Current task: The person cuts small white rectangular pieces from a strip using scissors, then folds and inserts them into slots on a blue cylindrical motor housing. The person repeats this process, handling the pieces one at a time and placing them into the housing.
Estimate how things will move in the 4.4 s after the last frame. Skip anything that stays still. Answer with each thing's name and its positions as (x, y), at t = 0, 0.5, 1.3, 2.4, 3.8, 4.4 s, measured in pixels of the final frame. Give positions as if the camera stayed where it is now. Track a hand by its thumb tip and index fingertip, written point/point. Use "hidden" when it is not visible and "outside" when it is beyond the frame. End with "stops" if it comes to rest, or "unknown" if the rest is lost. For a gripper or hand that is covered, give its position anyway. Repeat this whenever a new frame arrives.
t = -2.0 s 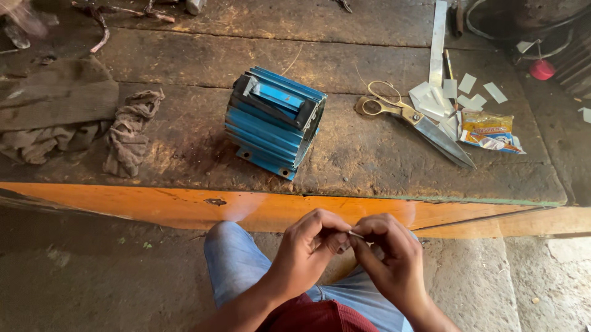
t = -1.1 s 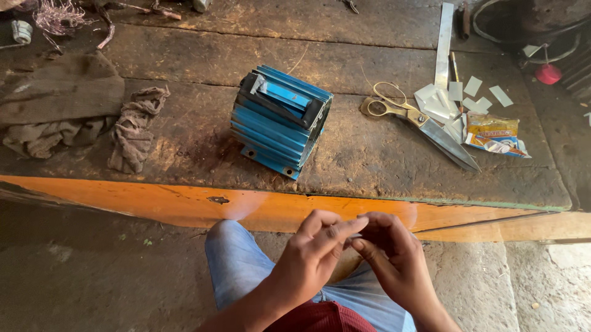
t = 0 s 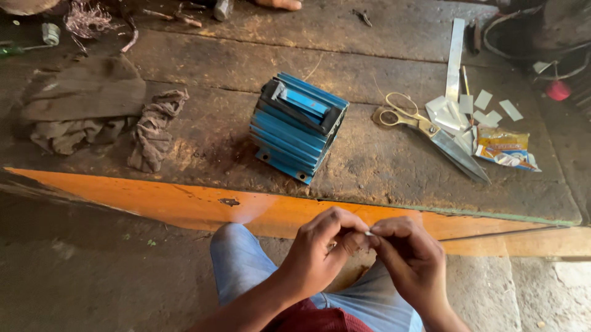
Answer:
brass-handled scissors: (429, 128) (429, 128) (429, 128) (425, 142) (463, 141) (427, 146)
small white insulation piece: (368, 233) (379, 233) hidden (372, 142) hidden (378, 154)
left hand: (364, 236)/(361, 228) (374, 234)/(367, 229) (394, 146)/(391, 143) (371, 171)/(379, 152) (388, 137)/(383, 138) (382, 183)/(381, 178)
right hand: (375, 240)/(377, 232) (386, 237)/(387, 228) (413, 153)/(424, 127) (393, 150)/(418, 155) (423, 149)/(436, 148) (404, 154)/(411, 144)

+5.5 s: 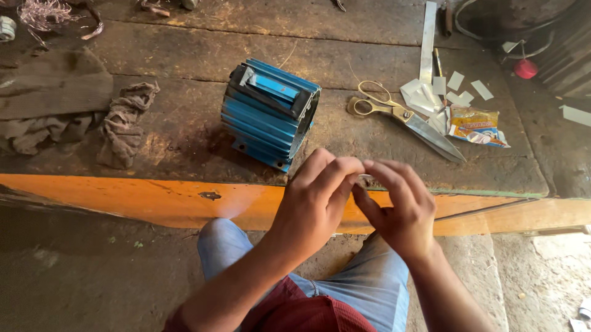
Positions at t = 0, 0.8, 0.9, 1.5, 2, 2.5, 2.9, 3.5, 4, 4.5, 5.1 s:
small white insulation piece: (365, 178) (367, 172) (370, 168) (338, 142) (312, 122) hidden hidden hidden hidden hidden hidden
left hand: (353, 178)/(357, 168) (249, 126)/(207, 106) (242, 103)/(228, 74) (286, 44)/(261, 51) (285, 54)/(270, 77) (286, 54)/(273, 76) (282, 54)/(272, 75) (284, 55)/(277, 70) (283, 55)/(279, 66) (277, 54)/(267, 74) (270, 88)/(262, 85)
right hand: (358, 183)/(371, 162) (368, 181)/(376, 167) (369, 176)/(379, 164) (340, 152)/(345, 138) (314, 128)/(317, 117) (310, 133)/(309, 120) (308, 125)/(313, 114) (312, 126)/(316, 117) (310, 122)/(320, 117) (399, 105)/(404, 108) (432, 108)/(444, 103)

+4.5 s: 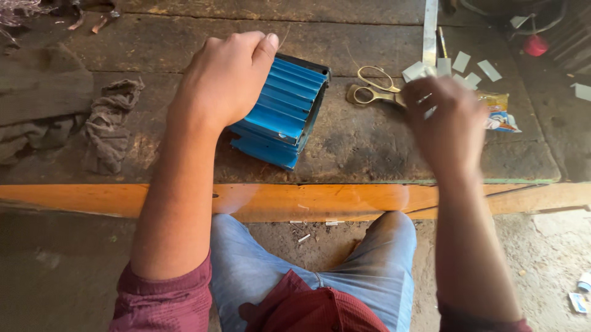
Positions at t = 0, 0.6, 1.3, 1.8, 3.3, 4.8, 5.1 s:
small white insulation piece: hidden hidden (356, 222) (349, 227) hidden (350, 235) (353, 238)
left hand: (272, 37)/(262, 60) (265, 79)/(256, 76) (353, 227)/(351, 209) (345, 228)/(342, 223) (339, 240)/(356, 218) (344, 235)/(345, 229) (349, 239)/(348, 233)
right hand: (407, 91)/(412, 93) (442, 92)/(454, 86) (366, 227)/(372, 207) (355, 238)/(357, 229) (354, 239)/(358, 218) (357, 247)/(358, 235) (359, 250)/(362, 240)

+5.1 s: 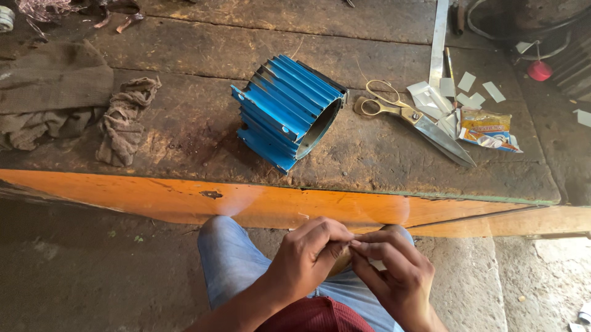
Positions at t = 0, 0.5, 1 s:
small white insulation piece: (351, 243) (364, 238) hidden
left hand: (346, 243)/(346, 237) (357, 242)/(354, 237) (391, 168)/(388, 159)
right hand: (356, 255)/(359, 246) (370, 243)/(374, 236) (405, 170)/(410, 157)

